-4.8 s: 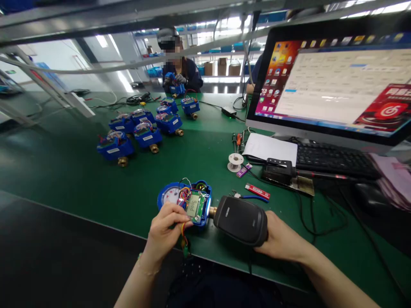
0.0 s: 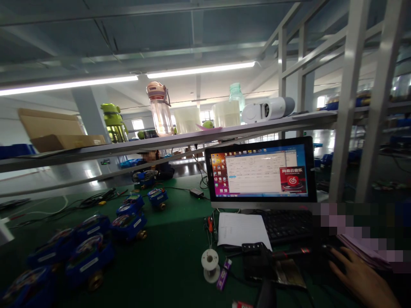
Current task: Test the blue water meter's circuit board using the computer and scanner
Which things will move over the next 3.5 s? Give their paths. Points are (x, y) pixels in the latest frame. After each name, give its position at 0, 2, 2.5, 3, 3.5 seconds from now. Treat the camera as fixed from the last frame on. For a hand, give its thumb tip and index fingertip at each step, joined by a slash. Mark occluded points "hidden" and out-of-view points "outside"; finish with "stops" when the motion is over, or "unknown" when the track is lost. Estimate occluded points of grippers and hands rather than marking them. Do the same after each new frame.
black computer mouse: (336, 256) (339, 257) (342, 266) (342, 266) hidden
right hand: (334, 259)/(332, 249) (329, 262)/(331, 248) (296, 300)/(289, 264) outside outside

